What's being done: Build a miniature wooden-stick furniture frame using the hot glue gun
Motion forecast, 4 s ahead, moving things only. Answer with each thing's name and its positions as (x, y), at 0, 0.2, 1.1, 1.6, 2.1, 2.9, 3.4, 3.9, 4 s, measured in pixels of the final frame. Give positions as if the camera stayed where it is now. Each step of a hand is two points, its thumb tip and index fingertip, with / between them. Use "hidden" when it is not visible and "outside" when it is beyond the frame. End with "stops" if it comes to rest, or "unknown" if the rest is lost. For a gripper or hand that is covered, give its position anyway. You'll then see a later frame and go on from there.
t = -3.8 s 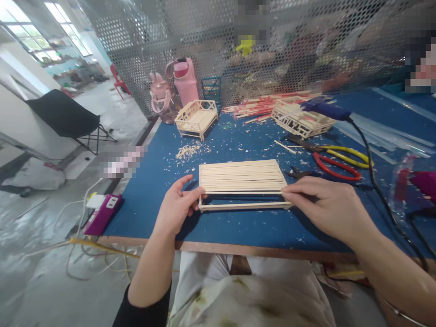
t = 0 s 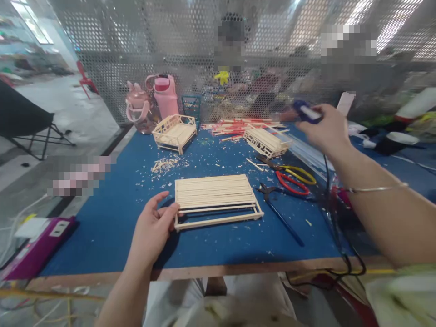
slatted wooden-stick furniture frame: (216, 199) (216, 198) (216, 203) (217, 203) (217, 202) (228, 201) stops
thin wooden stick: (217, 208) (217, 208) (220, 212) (220, 212) (220, 212) (219, 218) stops
blue hot glue gun: (305, 113) (303, 127) (296, 230) (303, 229) (306, 221) (230, 235) (221, 233) stops
left hand: (182, 200)/(170, 192) (184, 202)/(171, 193) (189, 210)/(176, 192) (189, 212)/(176, 193) (189, 211)/(176, 193) (186, 243)/(177, 232) (191, 241)/(187, 239) stops

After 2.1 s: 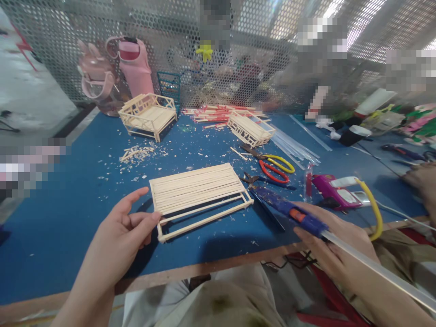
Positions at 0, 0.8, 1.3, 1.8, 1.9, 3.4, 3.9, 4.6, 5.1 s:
slatted wooden-stick furniture frame: (199, 196) (210, 195) (212, 195) (212, 195) (212, 195) (207, 199) (207, 199) (211, 196) (211, 197)
thin wooden stick: (202, 208) (197, 216) stops
blue hot glue gun: (292, 212) (212, 237) (202, 234) (206, 234) (205, 235) hidden hidden (216, 238) (211, 243)
left hand: (164, 210)/(149, 189) (161, 248)/(150, 236) (168, 244)/(163, 242) stops
right hand: (297, 225)/(284, 206) (221, 250)/(207, 233) (214, 248)/(206, 237) (216, 250)/(210, 237) (216, 250)/(207, 237) unknown

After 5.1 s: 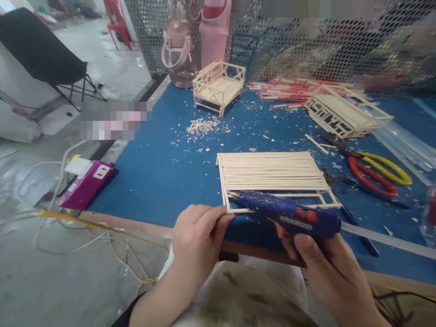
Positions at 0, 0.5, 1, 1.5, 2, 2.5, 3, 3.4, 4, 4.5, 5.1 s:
slatted wooden-stick furniture frame: (272, 179) (273, 179) (272, 179) (272, 178) (255, 179) (258, 172) (253, 171) (258, 167) (258, 167) (258, 167) (266, 171)
thin wooden stick: (279, 195) (279, 195) (279, 195) (279, 195) (279, 195) (279, 195) (279, 195) (279, 186) (271, 190) (280, 199) (270, 200)
blue hot glue gun: (305, 226) (301, 228) (297, 231) (285, 224) (372, 189) (373, 90) (394, 105) stops
left hand: (229, 213)/(227, 213) (228, 214)/(227, 213) (229, 213)/(228, 213) (229, 213)/(228, 213) (222, 212)/(224, 208) (226, 207)/(223, 204) (217, 201)/(210, 194) (258, 189)/(255, 199) (245, 179)/(241, 193) (249, 188)/(241, 196) (246, 191)/(237, 199)

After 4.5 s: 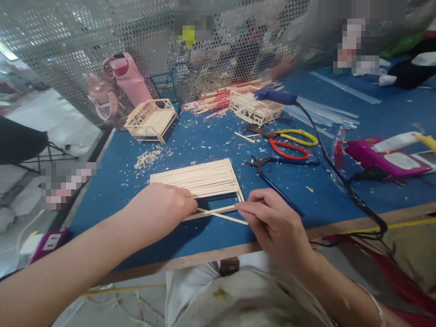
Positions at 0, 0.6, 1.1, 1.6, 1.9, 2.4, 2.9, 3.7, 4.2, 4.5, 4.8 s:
slatted wooden-stick furniture frame: (196, 184) (195, 189) (193, 193) (191, 197) (190, 198) (190, 198) (190, 198) (185, 192) (191, 187) stops
thin wooden stick: (204, 212) (198, 215) (199, 213) (201, 211) (202, 210) (201, 212) (201, 214) (190, 207) (216, 198) (216, 197) (216, 194)
left hand: (186, 209)/(183, 218) (186, 212)/(181, 222) (121, 192)/(122, 180) (161, 231)/(138, 204) (163, 230)/(135, 204) (162, 228)/(131, 203) (161, 229)/(130, 203) (173, 219)/(175, 212) (209, 204)/(212, 207) (207, 201)/(212, 204) (207, 200)/(212, 200)
right hand: (249, 210)/(235, 209) (241, 219)/(244, 215) unknown

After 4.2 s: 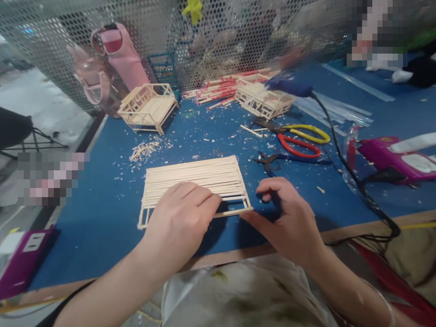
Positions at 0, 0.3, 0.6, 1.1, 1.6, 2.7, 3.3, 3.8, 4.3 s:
slatted wooden-stick furniture frame: (195, 184) (194, 183) (194, 181) (196, 181) (194, 181) (184, 149) (181, 148) (177, 149) (175, 151)
left hand: (215, 204)/(217, 206) (213, 200)/(218, 203) (212, 199)/(217, 199) (211, 198)/(219, 199) (212, 198)/(218, 197) (95, 138)/(96, 90) (129, 109)/(152, 98) (138, 110)/(154, 120) (131, 111)/(142, 98)
right hand: (242, 204)/(252, 196) (237, 207)/(250, 212) (237, 207)/(252, 213) (235, 206)/(253, 215) (235, 206)/(252, 213) (188, 67)/(187, 78) (164, 138)/(174, 84) (161, 139)/(168, 81) (159, 145)/(161, 80)

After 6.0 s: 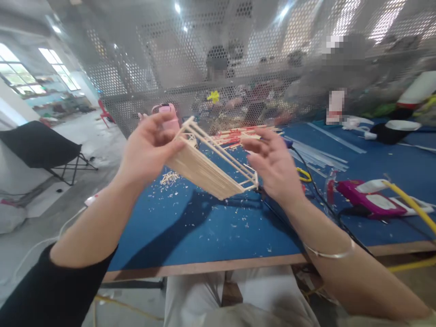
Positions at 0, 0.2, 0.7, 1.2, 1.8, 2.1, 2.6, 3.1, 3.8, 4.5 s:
slatted wooden-stick furniture frame: (210, 165) (204, 193) (213, 208) (214, 209) (213, 209) (213, 209) (214, 209) (214, 211) (214, 218) (218, 218)
left hand: (187, 145)/(177, 121) (163, 177)/(146, 169) (179, 214)/(163, 212) (182, 218)/(165, 212) (183, 220)/(165, 212) (183, 220)/(165, 212) (182, 220)/(166, 214) (178, 220)/(165, 216) (177, 228)/(165, 215) (181, 230)/(167, 209)
right hand: (247, 160)/(251, 142) (272, 190)/(271, 183) (252, 214)/(263, 202) (252, 212)/(252, 209) (253, 215)/(257, 199) (271, 206)/(270, 197) (257, 207)/(256, 208) (254, 209)/(256, 209) (253, 213)/(256, 209) (256, 210)/(256, 204)

